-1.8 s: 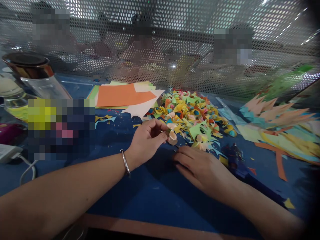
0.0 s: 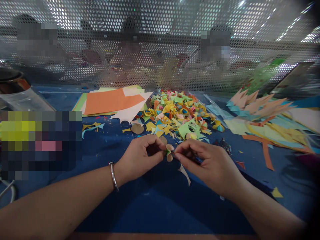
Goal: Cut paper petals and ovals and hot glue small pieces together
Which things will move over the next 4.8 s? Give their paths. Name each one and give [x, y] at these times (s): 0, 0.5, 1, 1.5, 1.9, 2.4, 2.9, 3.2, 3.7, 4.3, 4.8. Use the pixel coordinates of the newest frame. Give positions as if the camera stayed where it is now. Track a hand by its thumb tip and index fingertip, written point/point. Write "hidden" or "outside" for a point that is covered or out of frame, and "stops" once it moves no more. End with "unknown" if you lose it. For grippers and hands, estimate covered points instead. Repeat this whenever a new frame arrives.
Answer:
small peach paper flower: [170, 152] [170, 153] [168, 152] [166, 146] [168, 149] [169, 149] [169, 150] [169, 150] [167, 148] [161, 130] [161, 125]
left hand: [164, 155]/[165, 153] [163, 156]/[165, 155] [165, 155]/[164, 154] [168, 148]/[160, 146] [170, 152]/[161, 150] [167, 153]/[162, 153] [164, 152]/[162, 155] [164, 152]/[163, 156] [162, 150]/[161, 152] [159, 139]/[161, 135] [162, 137]/[162, 124]
right hand: [177, 155]/[176, 158] [175, 156]/[175, 159] [176, 153]/[174, 155] [180, 148]/[178, 147] [176, 152]/[175, 151] [175, 152]/[173, 153] [174, 152]/[173, 156] [174, 151]/[173, 157] [175, 151]/[172, 152] [173, 154]/[172, 158] [166, 177]/[165, 180]

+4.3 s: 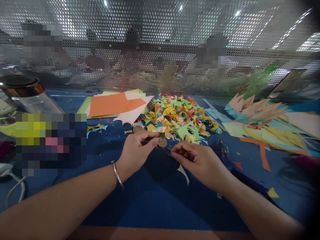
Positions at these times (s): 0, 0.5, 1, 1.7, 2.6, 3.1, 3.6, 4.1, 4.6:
small peach paper flower: [161, 131] [161, 127] [182, 119] hidden hidden hidden hidden hidden hidden
small dark scissors: [170, 154] [170, 154] [170, 154] [170, 154] [170, 154] [170, 154] [176, 156] [176, 155] [179, 151]
small orange paper piece: hidden [141, 160] [141, 160] hidden [137, 158] [149, 160] [148, 151] [159, 166] [164, 161]
left hand: [159, 140]/[161, 136] [162, 138]/[162, 126] [182, 123]/[184, 114] [191, 137]/[191, 137] [138, 153]/[137, 146] [157, 151]/[152, 148] [159, 142]/[155, 143] [177, 166]/[165, 160] [179, 155]/[167, 153]
right hand: [172, 154]/[172, 158] [166, 175]/[165, 178] [165, 181]/[165, 185] [164, 182]/[163, 185] [163, 183]/[162, 188] [174, 155]/[174, 159] [176, 160]/[181, 162] [176, 152]/[180, 158] [172, 151]/[171, 147]

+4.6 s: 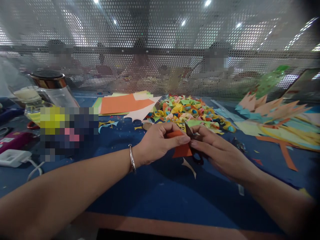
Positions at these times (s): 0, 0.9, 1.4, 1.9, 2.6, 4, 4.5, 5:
small dark scissors: [194, 142] [203, 134] [198, 126] [190, 138] [194, 141] [206, 125] [206, 125] [209, 121]
small orange paper piece: [181, 145] [158, 125] [171, 139] [169, 131] [165, 146] stops
peach paper sheet with cutouts: [142, 111] [142, 111] [142, 111] [142, 111] [150, 106] [179, 126] [187, 108] [185, 110]
brown cardboard disc: [147, 126] [147, 126] [147, 126] hidden hidden [154, 116] [158, 109] [161, 105]
left hand: [196, 140]/[182, 141] [160, 119]/[157, 123] [178, 139]/[175, 140] [177, 131]/[175, 131] [151, 124]/[152, 121] [156, 112]/[152, 97] [165, 110]/[160, 109] [162, 108]/[161, 109]
right hand: [188, 139]/[185, 138] [185, 139]/[193, 146] [197, 125]/[193, 136] [186, 142]/[195, 150] [184, 144]/[197, 152] [192, 130]/[198, 134] [192, 129]/[197, 133] [199, 123]/[201, 128]

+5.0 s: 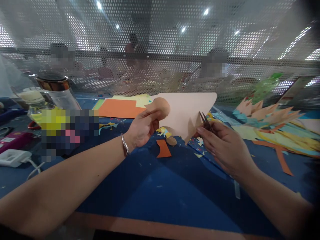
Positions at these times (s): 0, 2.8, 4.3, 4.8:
small dark scissors: [207, 125] hidden [239, 120] [229, 123]
peach paper sheet with cutouts: [184, 113] [183, 112] [211, 99] [198, 101]
brown cardboard disc: [161, 108] hidden [193, 140] [183, 133]
left hand: [161, 112]/[160, 113] [147, 111]/[145, 100] [198, 131]/[181, 139] [187, 124]/[176, 130]

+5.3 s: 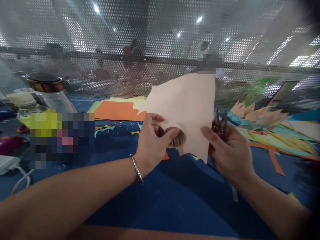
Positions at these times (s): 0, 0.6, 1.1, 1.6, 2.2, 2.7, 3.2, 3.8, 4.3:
small dark scissors: [219, 127] [213, 131] [228, 129] [222, 130] [225, 131] [225, 130] [222, 132] [220, 132] [213, 132]
peach paper sheet with cutouts: [183, 113] [180, 113] [190, 104] [188, 108] [186, 104] [184, 106] [181, 105] [179, 107] [157, 104]
brown cardboard disc: [175, 137] [176, 139] [188, 136] [184, 139] [186, 139] [185, 140] [183, 140] [184, 141] [173, 129]
left hand: [181, 128]/[164, 122] [182, 131]/[165, 123] [176, 138]/[166, 146] [185, 124]/[186, 138] [189, 128]/[187, 147] [190, 130]/[185, 146] [189, 125]/[190, 145] [190, 130]/[187, 145] [181, 127]/[176, 127]
right hand: [199, 128]/[201, 124] [183, 137]/[185, 132] [194, 135]/[205, 143] [191, 137]/[196, 138] [192, 136]/[204, 147] [192, 137]/[205, 150] [190, 139]/[199, 142] [189, 140]/[200, 145] [210, 122]/[203, 135]

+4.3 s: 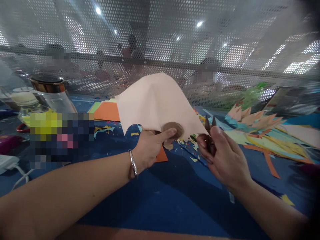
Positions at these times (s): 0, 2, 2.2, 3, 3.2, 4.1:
small dark scissors: [211, 135] [192, 139] stops
peach paper sheet with cutouts: [158, 107] hidden [151, 106] [158, 91] [149, 84] [169, 100]
brown cardboard disc: [173, 131] hidden [177, 134] [168, 129] [167, 128] [176, 139]
right hand: [208, 125]/[202, 137] [192, 132]/[192, 152] [193, 133]/[192, 153] [190, 134]/[188, 152] stops

